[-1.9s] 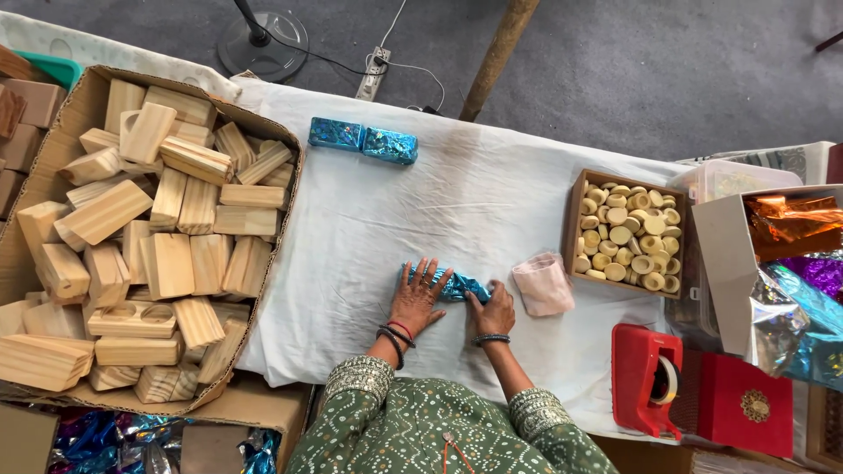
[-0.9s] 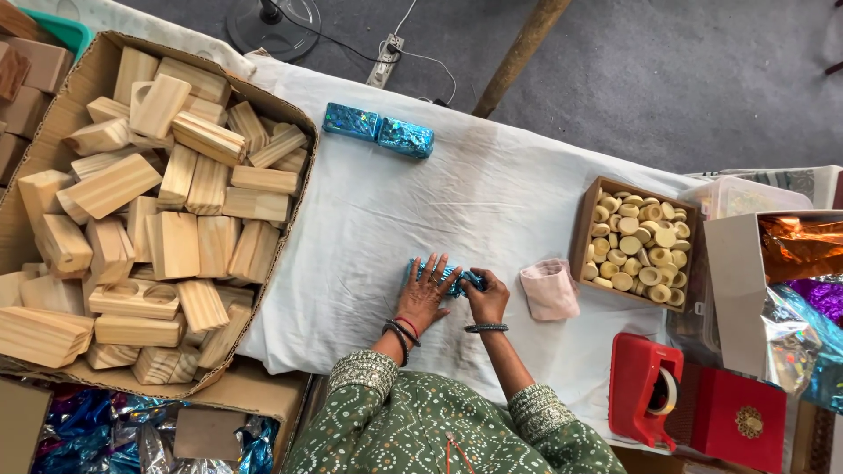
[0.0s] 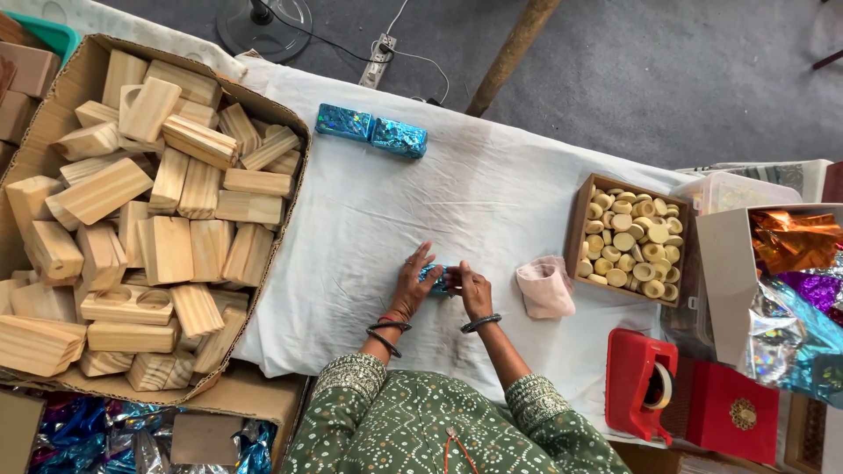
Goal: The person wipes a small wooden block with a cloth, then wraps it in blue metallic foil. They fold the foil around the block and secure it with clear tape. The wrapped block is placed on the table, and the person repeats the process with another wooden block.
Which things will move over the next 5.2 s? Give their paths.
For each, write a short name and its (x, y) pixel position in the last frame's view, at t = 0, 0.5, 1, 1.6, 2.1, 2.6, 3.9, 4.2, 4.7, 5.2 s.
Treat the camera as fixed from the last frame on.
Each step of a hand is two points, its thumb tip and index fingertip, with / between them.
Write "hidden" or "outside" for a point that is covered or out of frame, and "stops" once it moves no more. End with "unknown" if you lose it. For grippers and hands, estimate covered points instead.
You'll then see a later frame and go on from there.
left hand: (443, 269)/(431, 240) (424, 273)/(430, 240) stops
right hand: (465, 261)/(448, 268) (456, 290)/(459, 284) (434, 289)/(436, 287) (436, 291)/(438, 280) (440, 286)/(440, 285) (438, 295)/(434, 280) (467, 280)/(470, 266) (451, 297)/(457, 287) stops

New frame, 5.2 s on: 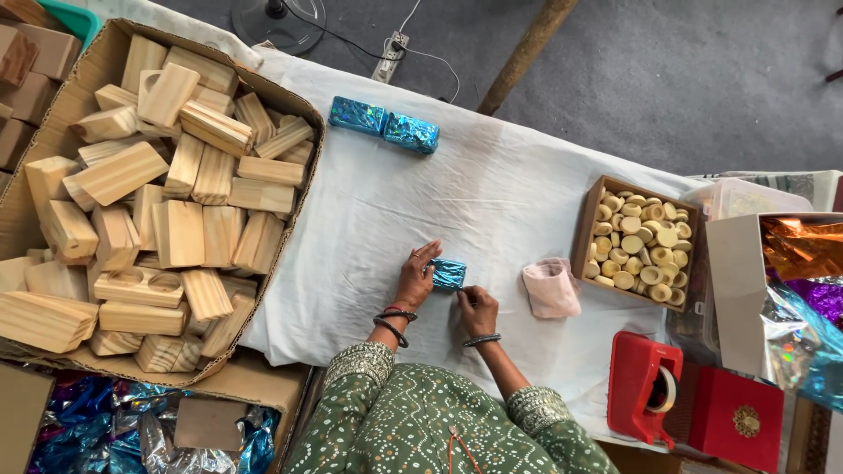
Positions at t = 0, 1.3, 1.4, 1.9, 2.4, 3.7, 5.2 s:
block wrapped in blue foil: (444, 274) (432, 272) (434, 272) (434, 270) (439, 272) (464, 258) (464, 250)
left hand: (431, 266)/(440, 239) (439, 295)/(436, 264) (432, 292)/(428, 260) (436, 290)/(434, 260) (437, 290)/(438, 261) (457, 290)/(463, 257) (453, 283)/(464, 249)
right hand: (460, 290)/(463, 290) (442, 275)/(437, 261) (444, 275)/(437, 260) (444, 274)/(438, 259) (448, 285)/(454, 262) (477, 280)/(478, 263) (649, 421)/(643, 425)

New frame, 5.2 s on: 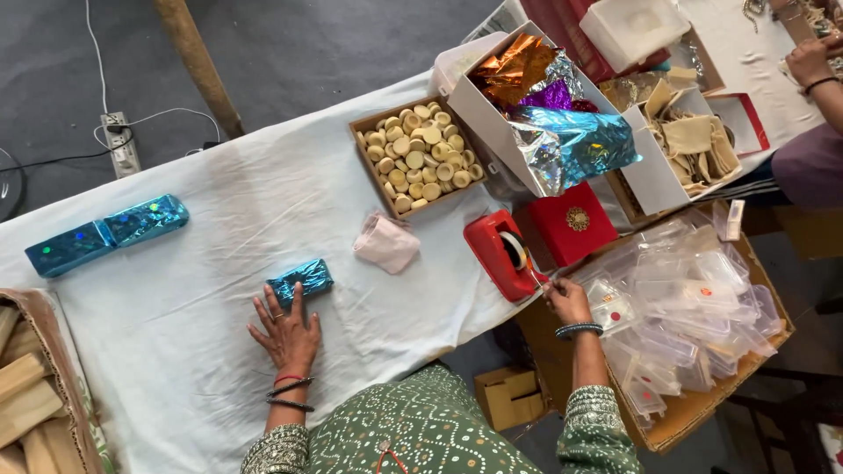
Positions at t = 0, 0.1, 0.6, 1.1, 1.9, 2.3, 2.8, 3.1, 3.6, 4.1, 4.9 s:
block wrapped in blue foil: (300, 283) (299, 283) (300, 286) (308, 290) (307, 290) (310, 290) (315, 289) (319, 286) (306, 279) (305, 282) (281, 244)
piece of clear tape: (545, 283) (549, 291) (541, 304) (464, 297) (313, 284) hidden hidden hidden hidden hidden hidden
left hand: (316, 316)/(298, 283) (316, 316)/(297, 282) (318, 320)/(298, 286) (325, 321)/(306, 289) (325, 323)/(314, 286) (319, 324)/(314, 288) (322, 327)/(318, 292) (322, 314)/(311, 297) (262, 291)/(279, 284) (290, 288)/(264, 275) (271, 337)/(235, 333)
right hand: (544, 283)/(544, 288) (546, 291)/(546, 294) (550, 298)/(548, 297) (525, 319)/(527, 324) (309, 284)/(313, 280) (308, 287)/(317, 281) (310, 286)/(330, 257) (344, 266)/(358, 258) (347, 281)/(343, 265) (331, 290)/(320, 246) (306, 255)/(289, 224)

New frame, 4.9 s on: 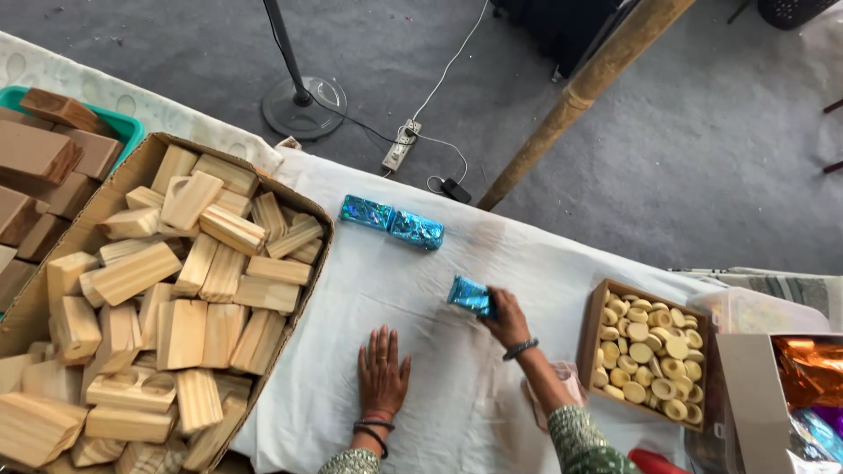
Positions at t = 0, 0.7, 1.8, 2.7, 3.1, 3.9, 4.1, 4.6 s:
block wrapped in blue foil: (473, 296) (460, 242) (459, 239) (463, 242) (463, 242) (465, 234) stops
pale pink cloth: (558, 391) hidden hidden hidden hidden (517, 346) (524, 341) (505, 360)
left hand: (407, 356)/(389, 329) (414, 359)/(397, 330) (398, 221)/(385, 199) (401, 241)/(383, 206) (415, 245)/(404, 204) (380, 375)/(360, 353) (388, 410)/(372, 379) (377, 385)/(374, 369)
right hand: (478, 317)/(487, 285) (470, 262)/(472, 228) (451, 262)/(461, 216) (464, 265)/(477, 226) (469, 261)/(473, 228) (501, 350)/(513, 325) (506, 365)/(517, 334) (498, 367)/(503, 345)

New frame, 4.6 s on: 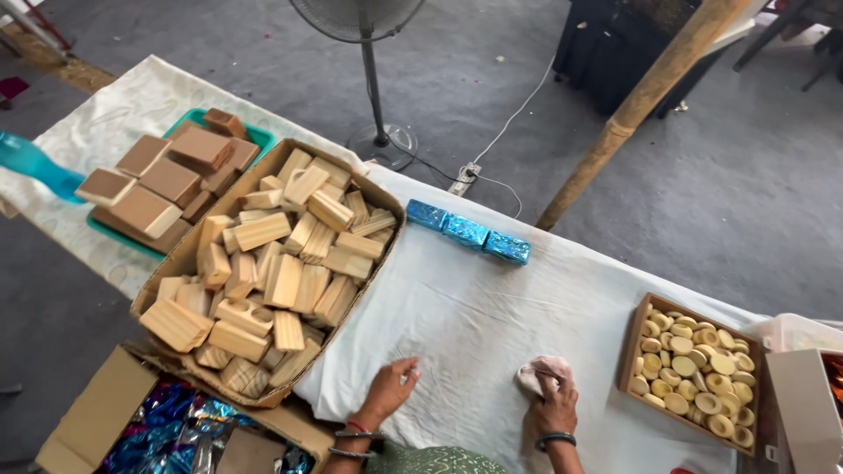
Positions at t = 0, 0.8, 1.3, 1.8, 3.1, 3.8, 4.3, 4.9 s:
pale pink cloth: (543, 375) (549, 383) (550, 388) (546, 390) (550, 378) (540, 357) (539, 359) (531, 365)
wooden block with swivel lid: (331, 211) (331, 211) (335, 200) (334, 195) (506, 363) (506, 355) (505, 358) (505, 365)
left hand: (419, 373)/(418, 360) (358, 269)/(356, 251) (358, 215)/(339, 204) (367, 223)/(343, 189) (490, 384)/(487, 346) (495, 399)/(486, 348) stops
right hand: (538, 393)/(545, 371) (545, 395)/(556, 377) (546, 401)/(555, 385) (542, 405)/(552, 388) (545, 380)/(554, 374) (532, 373)/(533, 352) (535, 375)/(536, 355) (528, 376)/(538, 359)

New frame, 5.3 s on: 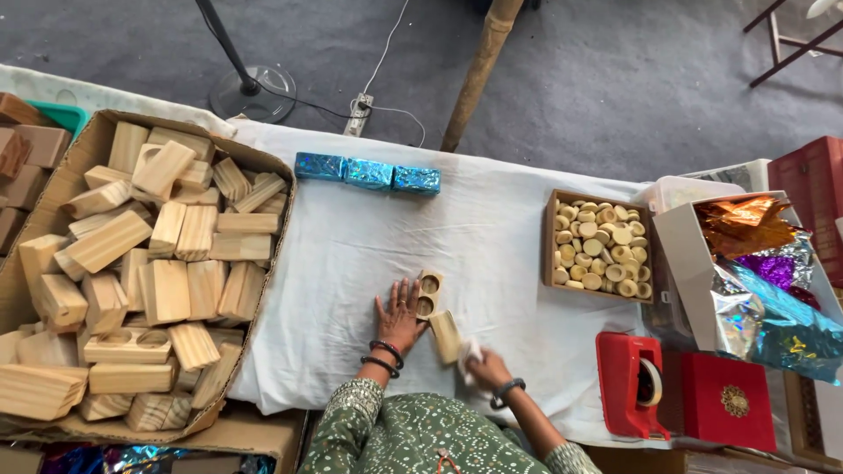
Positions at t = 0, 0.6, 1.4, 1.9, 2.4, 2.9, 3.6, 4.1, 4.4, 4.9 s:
pale pink cloth: (472, 361) (432, 294) (434, 312) (428, 332) (436, 315) (451, 296) (456, 314) (440, 315) (442, 319) (456, 285)
wooden block with swivel lid: (429, 300) (423, 308) (418, 290) (423, 295) (417, 292) (413, 312) (431, 300) (420, 323) (431, 307) (424, 299)
left hand: (429, 323)/(414, 279) (392, 319)/(386, 307) (417, 297)/(417, 273) (410, 279)/(433, 287) (414, 290)/(416, 261) (400, 285)/(424, 295) (429, 306)/(428, 274) (419, 291)/(439, 304) (440, 300)/(437, 280) (415, 276)/(431, 274)
right hand: (468, 361)/(466, 352) (439, 300)/(424, 288) (421, 331)/(428, 322) (438, 330)/(423, 321) (428, 313)/(423, 306) (444, 320)/(445, 295) (455, 298)/(434, 302) (444, 323)/(434, 309) (435, 324)/(435, 303) (457, 291)/(458, 273)

